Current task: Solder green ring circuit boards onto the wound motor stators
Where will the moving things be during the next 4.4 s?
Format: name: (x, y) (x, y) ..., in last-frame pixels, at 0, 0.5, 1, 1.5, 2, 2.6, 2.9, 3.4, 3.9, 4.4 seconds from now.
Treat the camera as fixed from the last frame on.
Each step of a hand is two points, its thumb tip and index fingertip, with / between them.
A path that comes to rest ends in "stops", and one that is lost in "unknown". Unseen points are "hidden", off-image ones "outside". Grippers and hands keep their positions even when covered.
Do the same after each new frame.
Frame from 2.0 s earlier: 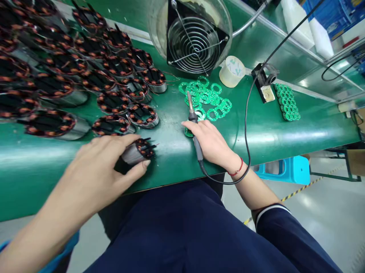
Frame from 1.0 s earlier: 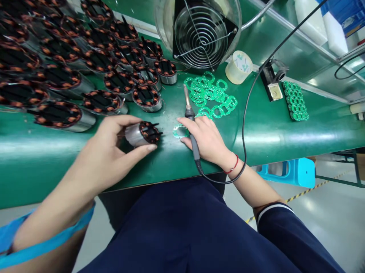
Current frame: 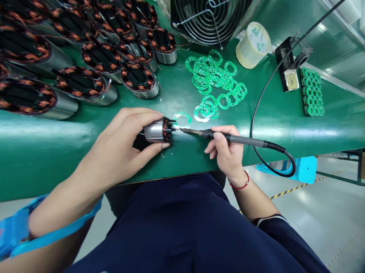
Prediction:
soldering iron: (229, 138) (228, 138) (227, 140) (210, 135) (198, 129) (203, 123) (188, 124) (198, 137) (197, 136) (201, 137)
copper-wound motor stator: (159, 130) (156, 129) (158, 129) (153, 131) (168, 136) (173, 132) (166, 130) (173, 135) (169, 136) (172, 132)
green ring circuit board: (182, 121) (182, 121) (182, 121) (188, 127) (182, 135) (185, 125) (173, 126) (178, 131) (168, 134) (172, 129)
left hand: (167, 141)/(168, 117) (166, 139)/(166, 114) (165, 138)/(166, 115) (167, 138)/(156, 119) (169, 140)/(173, 125) (158, 131)/(168, 117) (168, 135)/(173, 122) (181, 136)/(181, 122) (168, 149)/(181, 136) (175, 135)/(175, 115)
right hand: (216, 132)/(212, 131) (214, 134)/(211, 130) (212, 138)/(212, 127) (192, 135)/(191, 121) (167, 139)/(172, 106) (183, 133)/(179, 105) (171, 129)/(163, 108) (187, 137)/(178, 115) (183, 138)/(174, 117) (186, 138)/(180, 117)

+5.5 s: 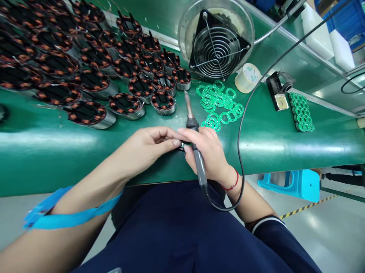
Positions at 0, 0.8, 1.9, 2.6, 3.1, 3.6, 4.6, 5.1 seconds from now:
soldering iron: (195, 144) (217, 150) (197, 143) (196, 140) (224, 148) (224, 152) (196, 137) (202, 148)
left hand: (182, 142)/(180, 144) (174, 138)/(172, 143) (173, 138)/(169, 139) (179, 133)/(179, 135) (173, 134)/(173, 137) (172, 133)/(172, 137) (177, 137)/(175, 139) (172, 133)/(171, 137)
right hand: (184, 146)/(169, 132) (200, 148)/(197, 128) (189, 147)/(173, 128) (182, 148)/(173, 131) (212, 147)/(207, 132) (205, 154)/(204, 138) (175, 146)/(177, 123) (189, 145)/(178, 130)

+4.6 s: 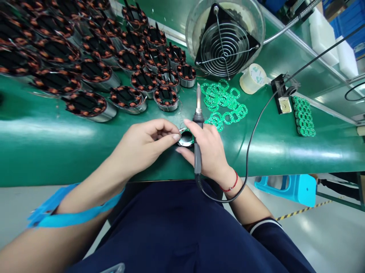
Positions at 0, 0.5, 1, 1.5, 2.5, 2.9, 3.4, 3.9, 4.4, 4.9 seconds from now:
soldering iron: (198, 136) (205, 149) (228, 157) (227, 152) (204, 148) (203, 143) (202, 144) (200, 144) stops
left hand: (179, 135)/(176, 137) (174, 130)/(173, 135) (170, 130)/(170, 136) (171, 130)/(170, 135) (187, 143)/(189, 126) (178, 146)/(181, 125) (182, 149)/(184, 130) (179, 146)/(181, 129) (179, 144)/(182, 126) (177, 137)/(184, 135)
right hand: (177, 144)/(179, 121) (192, 145)/(181, 128) (206, 154)/(201, 143) (212, 149)/(209, 133) (189, 147)/(192, 128) (185, 143)/(189, 124) (182, 142)/(186, 126) (186, 141)/(186, 126) (182, 142)/(185, 126) (182, 143)/(184, 127)

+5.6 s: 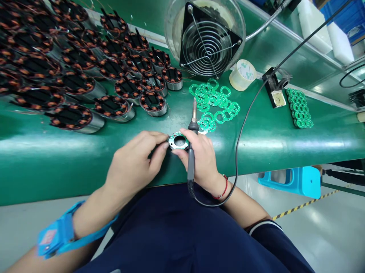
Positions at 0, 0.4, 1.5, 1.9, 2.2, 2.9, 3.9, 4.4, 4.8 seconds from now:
soldering iron: (192, 146) (192, 146) (207, 150) (205, 144) (218, 139) (217, 128) (227, 145) stops
copper-wound motor stator: (179, 143) (181, 142) (181, 149) (120, 164) outside hidden hidden hidden hidden
green ring circuit board: (179, 141) (181, 140) (135, 157) (115, 164) outside hidden hidden hidden hidden
copper-wound motor stator: hidden hidden outside outside outside (106, 154) (175, 128) (172, 127) (172, 126)
green ring circuit board: hidden hidden hidden hidden hidden (202, 127) (193, 124) stops
left hand: (166, 141)/(171, 142) (176, 159)/(175, 136) (180, 156)/(192, 146) (130, 164)/(126, 153) unknown
right hand: (173, 146)/(175, 130) (175, 145)/(175, 130) (191, 151)/(191, 134) (191, 144)/(189, 128) (206, 134)/(205, 119) (206, 134)/(205, 117) (211, 140)/(214, 138) (209, 138)/(211, 137) (208, 138)/(210, 136)

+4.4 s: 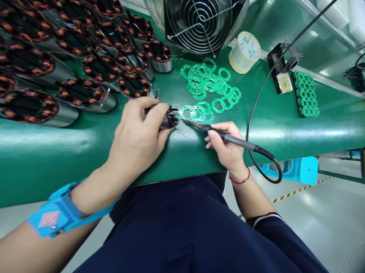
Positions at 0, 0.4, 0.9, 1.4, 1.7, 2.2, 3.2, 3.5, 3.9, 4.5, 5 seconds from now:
soldering iron: (225, 136) (225, 137) (223, 136) (215, 130) (215, 132) (199, 132) (199, 127) (205, 137) (207, 135) (210, 133) (197, 129)
copper-wound motor stator: (163, 118) (163, 116) (162, 116) (156, 142) (147, 151) (172, 141) (178, 134) (186, 136) (184, 136) (183, 135) (180, 133)
green ring circuit board: (187, 114) (187, 114) (187, 114) (192, 123) (189, 127) (185, 148) (188, 129) (187, 132) (185, 134) (183, 133) (180, 131)
left hand: (167, 125)/(166, 105) (166, 124)/(168, 105) (167, 124)/(167, 102) (171, 145)/(162, 125) (169, 153)/(154, 124) (175, 147)/(177, 133) (177, 139)/(183, 127) (188, 140)/(189, 124) (187, 142)/(193, 128) (185, 145)/(179, 111) (165, 137)/(165, 140)
right hand: (206, 129)/(209, 129) (205, 130)/(207, 127) (207, 133)/(208, 120) (191, 131)/(198, 108) (188, 132)/(195, 109) (172, 145)/(178, 114) (182, 133)/(175, 113) (194, 140)/(185, 118) (194, 137)/(187, 118) (191, 139)/(190, 114) (175, 139)/(175, 120)

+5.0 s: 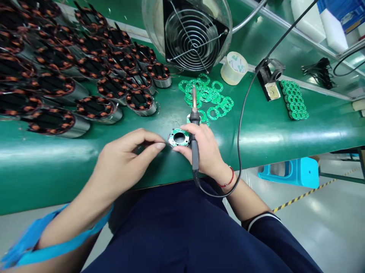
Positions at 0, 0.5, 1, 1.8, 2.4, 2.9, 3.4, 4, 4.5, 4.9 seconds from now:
soldering iron: (194, 135) (190, 143) (216, 153) (196, 133) (189, 138) (209, 149) (216, 153) (191, 140) (187, 141) (183, 151)
copper-wound motor stator: (179, 140) (178, 141) (179, 139) (181, 137) (176, 141) (175, 141) (175, 141) (176, 141) (174, 146) (170, 145)
green ring circuit board: (179, 137) (178, 139) (178, 137) (180, 135) (175, 139) (174, 139) (174, 139) (176, 140) (174, 144) (170, 144)
left hand: (165, 142)/(165, 146) (171, 136)/(169, 140) (164, 136)/(164, 141) (168, 134)/(164, 136) (170, 136)/(167, 139) (163, 134)/(163, 139) (163, 134)/(162, 141) (166, 137)/(163, 135) (168, 139)/(163, 142) (163, 139)/(162, 142)
right hand: (174, 145)/(174, 127) (177, 146)/(165, 133) (198, 151)/(193, 143) (181, 142)/(176, 118) (177, 147)/(164, 126) (190, 144)/(183, 125) (198, 153)/(190, 143) (180, 146)/(168, 123) (169, 154)/(160, 133) (173, 151)/(158, 138)

